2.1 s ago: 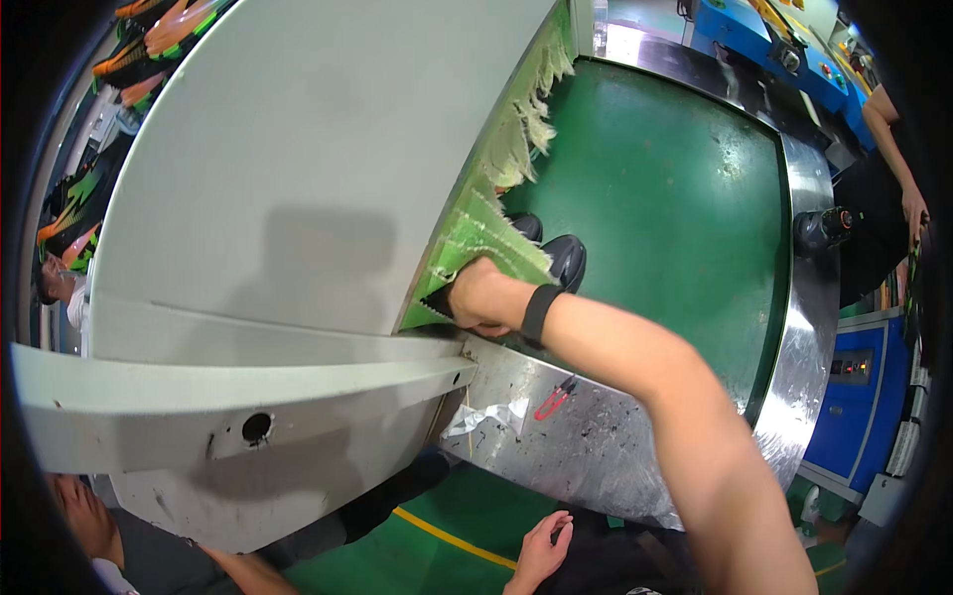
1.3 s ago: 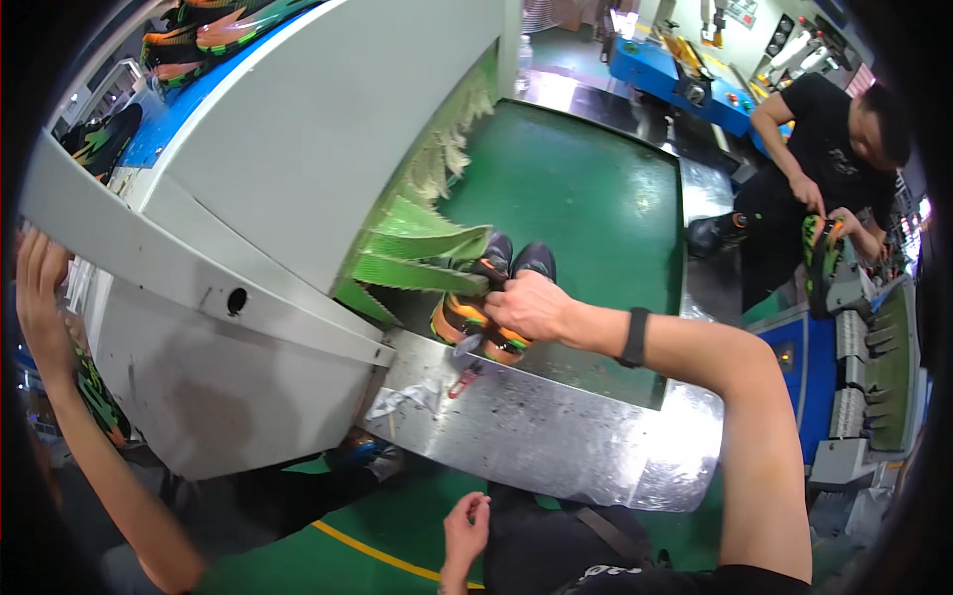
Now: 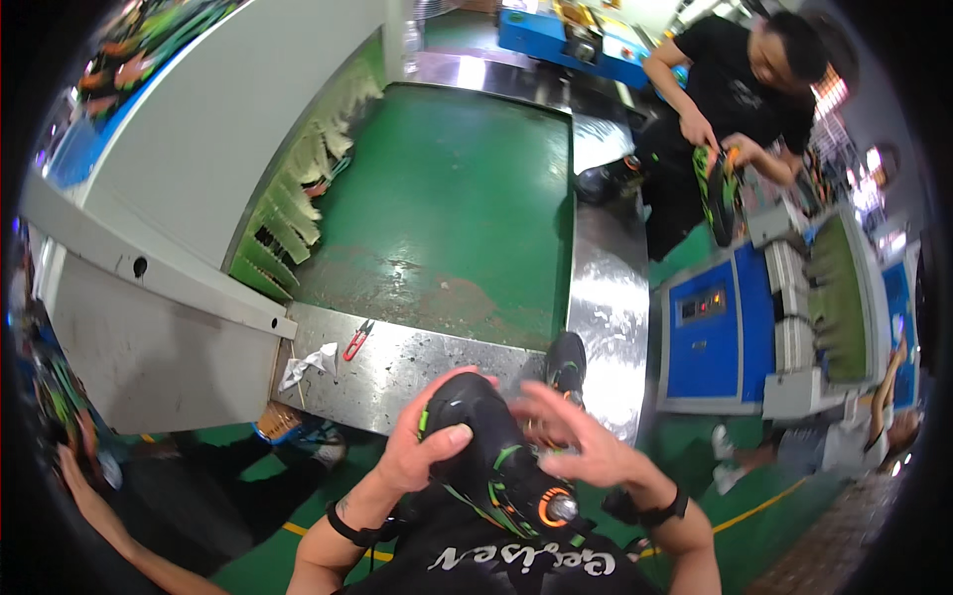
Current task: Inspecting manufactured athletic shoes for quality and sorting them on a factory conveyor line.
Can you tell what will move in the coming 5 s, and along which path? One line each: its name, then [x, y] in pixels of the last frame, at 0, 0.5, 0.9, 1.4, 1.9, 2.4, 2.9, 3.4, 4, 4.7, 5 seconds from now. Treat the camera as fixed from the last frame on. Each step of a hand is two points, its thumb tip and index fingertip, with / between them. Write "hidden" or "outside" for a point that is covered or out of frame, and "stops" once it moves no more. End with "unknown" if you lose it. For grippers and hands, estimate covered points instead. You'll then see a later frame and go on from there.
black and green athletic shoe: [491, 458] [593, 503] [611, 504] [632, 513] [618, 504] [621, 505] [600, 520] [603, 503] [619, 491] [601, 455] [624, 409]
left hand: [465, 433]/[475, 377] [550, 456]/[580, 410] [578, 470]/[588, 434] [600, 521]/[619, 455] [569, 489]/[592, 438] [573, 493]/[583, 448] [585, 509]/[569, 421] [574, 458]/[577, 408] [591, 469]/[614, 407] [605, 367]/[610, 359] [595, 450]/[601, 419]
right hand: [524, 454]/[521, 381] [578, 498]/[539, 433] [598, 490]/[557, 437] [613, 526]/[573, 473] [606, 499]/[554, 449] [587, 511]/[569, 458] [555, 552]/[560, 478] [584, 503]/[561, 443] [613, 477]/[579, 414] [619, 385]/[581, 365] [678, 309]/[630, 312]

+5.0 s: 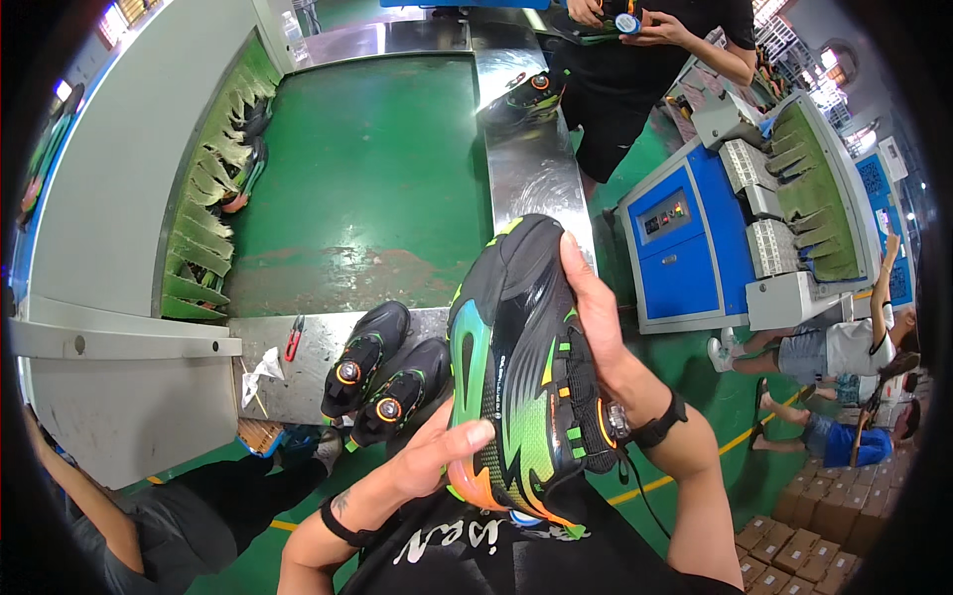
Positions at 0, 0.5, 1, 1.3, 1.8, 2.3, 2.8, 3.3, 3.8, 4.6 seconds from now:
black and green athletic shoe: [524, 372] [480, 356] [483, 367] [472, 375] [459, 352] [464, 329] [500, 293] [508, 310] [512, 333] [504, 313]
left hand: [486, 430]/[513, 381] [460, 402]/[466, 354] [414, 431]/[440, 378] [392, 431]/[445, 390] [413, 452]/[407, 382] [419, 379]/[416, 336] [420, 387]/[384, 289] [427, 370]/[405, 298] [433, 440]/[383, 329] [442, 394]/[401, 306]
right hand: [576, 234]/[509, 251] [528, 419]/[542, 337] [491, 508]/[511, 436] [472, 502]/[479, 474] [467, 478]/[461, 447] [450, 419]/[457, 405] [464, 436]/[467, 412] [483, 427]/[479, 403] [486, 483]/[490, 453] [488, 428]/[483, 404]

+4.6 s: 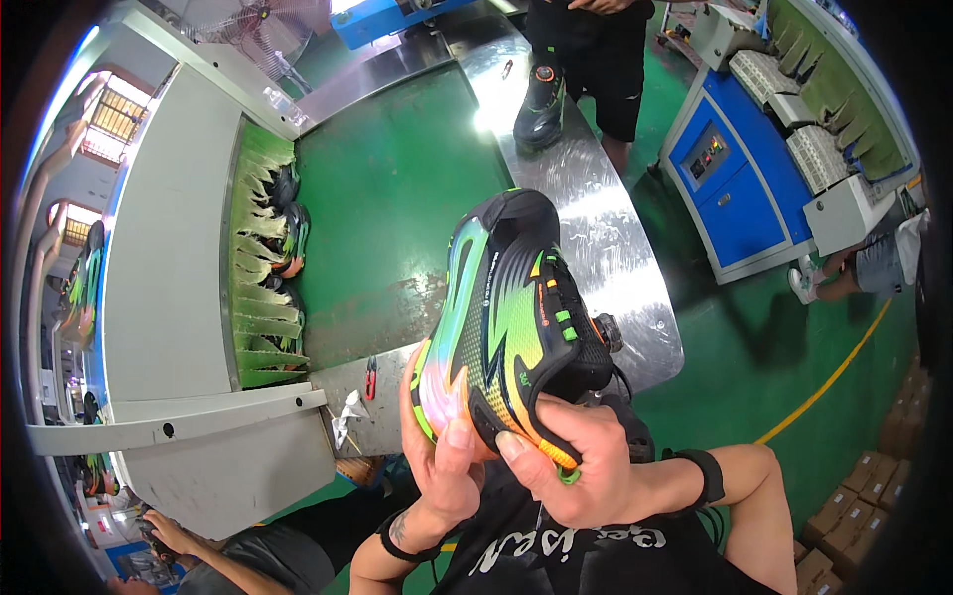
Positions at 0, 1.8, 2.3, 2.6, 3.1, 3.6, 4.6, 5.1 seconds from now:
black and green athletic shoe: [509, 330] [521, 366] [513, 361] [509, 358] [517, 366] [533, 378] [529, 431] [577, 355]
black and green athletic shoe: [606, 333] [606, 333] [606, 333] [606, 333] [606, 333] [606, 333] [568, 338] [627, 335]
left hand: [457, 422]/[421, 343] [465, 478]/[427, 372] [459, 431]/[438, 357] [475, 467]/[430, 366] [487, 495]/[429, 377] [491, 489]/[467, 381] [505, 462]/[513, 427] [558, 363]/[572, 357]
right hand: [506, 448]/[502, 424] [524, 510]/[517, 478] [504, 463]/[492, 428] [521, 481]/[515, 452] [533, 506]/[522, 472] [550, 514]/[536, 472] [592, 368]/[593, 325] [660, 365]/[657, 320]

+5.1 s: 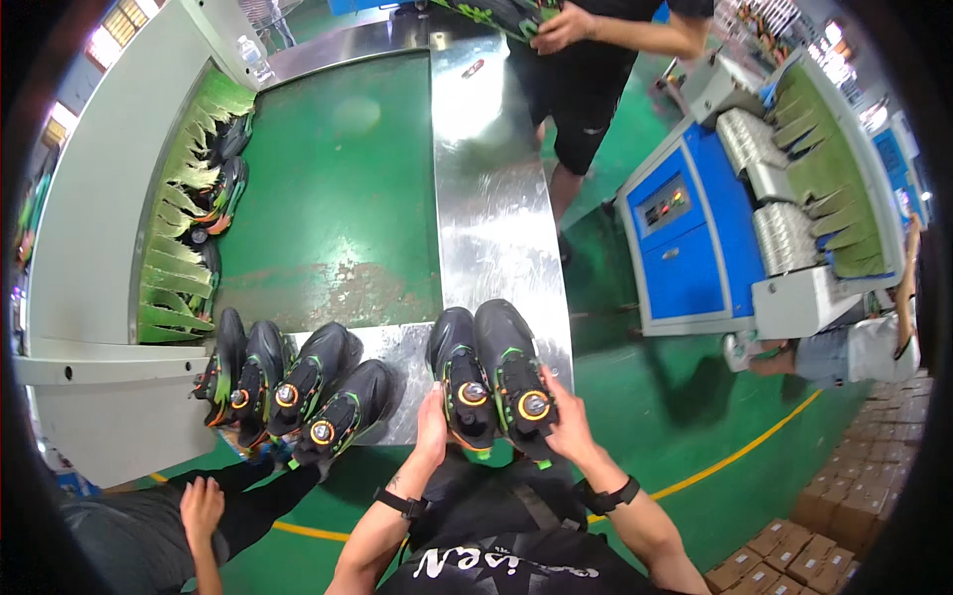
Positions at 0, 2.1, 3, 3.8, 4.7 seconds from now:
black and green athletic shoe: [463, 381] [454, 376] [454, 376] [454, 376] [379, 524]
black and green athletic shoe: [515, 375] [400, 579] [382, 482] [539, 386] [539, 386]
left hand: [436, 386]/[454, 382] [352, 561]/[375, 468] [340, 421]/[353, 378] [448, 461]/[440, 439] [269, 495]/[330, 420]
right hand: [543, 415]/[549, 368] [376, 532]/[331, 492] [412, 505]/[414, 385] [572, 348]/[588, 335] [452, 580]/[409, 522]

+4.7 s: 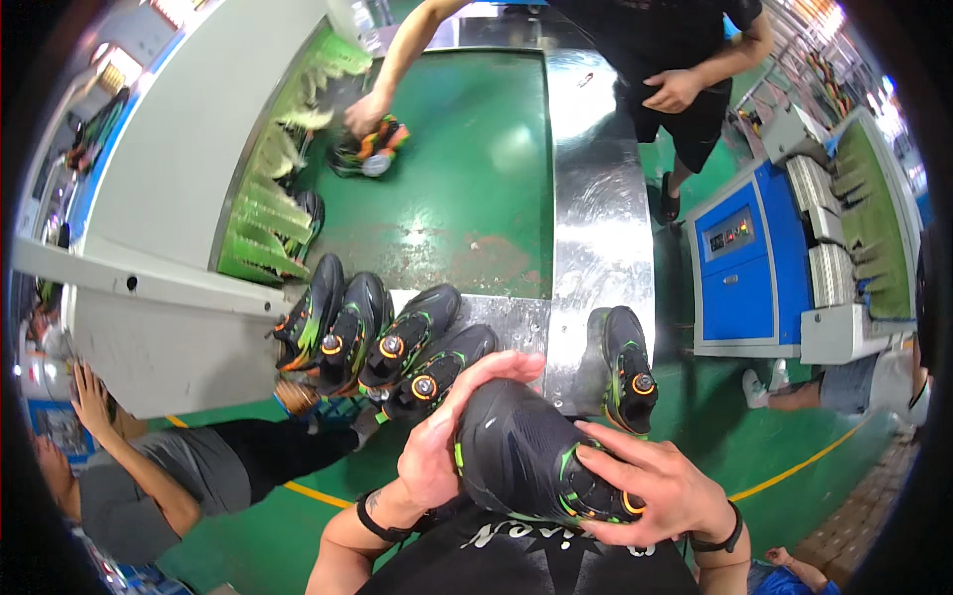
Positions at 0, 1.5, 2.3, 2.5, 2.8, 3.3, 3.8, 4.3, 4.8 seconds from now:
black and green athletic shoe: [539, 458] [558, 348] [556, 340] [553, 340] [570, 354] [614, 362] [688, 425] [891, 406] hidden
black and green athletic shoe: [628, 369] [618, 342] [614, 343] [604, 341] [616, 333] [662, 332] [711, 424] [892, 417] hidden
black and green athletic shoe: [408, 336] [408, 336] [448, 352] [446, 351] [447, 350] [471, 348] [741, 277] [878, 224] hidden
black and green athletic shoe: [439, 375] [439, 375] [500, 372] [499, 358] [498, 355] [521, 363] [603, 353] [849, 283] hidden
left hand: [455, 419]/[516, 350] [404, 408]/[389, 379] [467, 407]/[449, 408] [475, 398]/[456, 402] [487, 394]/[468, 401] [472, 422]/[478, 415] [585, 363]/[596, 356] [842, 287]/[843, 282] unknown
right hand: [591, 516]/[579, 449] [604, 390]/[616, 369] [575, 387]/[592, 394] [561, 389]/[579, 394] [602, 388]/[610, 391] [658, 429]/[654, 405] [674, 490]/[689, 465] [866, 467]/[871, 452] unknown

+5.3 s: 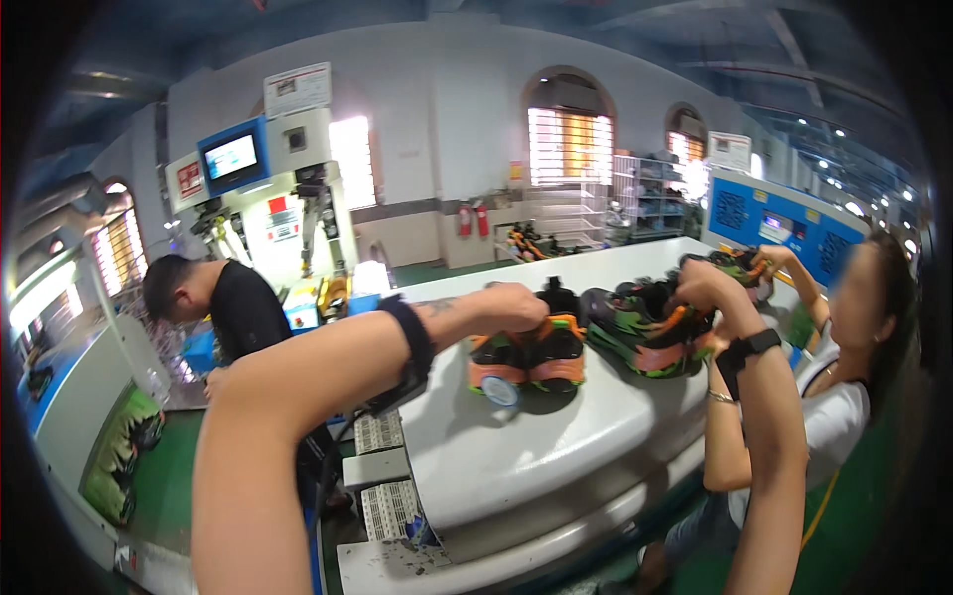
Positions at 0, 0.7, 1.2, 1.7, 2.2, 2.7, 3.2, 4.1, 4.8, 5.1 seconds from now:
black and green athletic shoe: hidden hidden hidden hidden hidden [122, 490] [126, 499] [167, 502] [187, 571] [189, 577]
black and green athletic shoe: [127, 501] [127, 501] [127, 501] [127, 501] [127, 501] [132, 513] [138, 522] [187, 528] [211, 587] [202, 585]
left hand: [521, 330]/[525, 323] [377, 474]/[371, 434] outside unknown
right hand: [672, 309]/[690, 300] [370, 437]/[352, 432] outside outside outside outside outside [224, 592]/outside outside/[222, 592] outside/[220, 586]

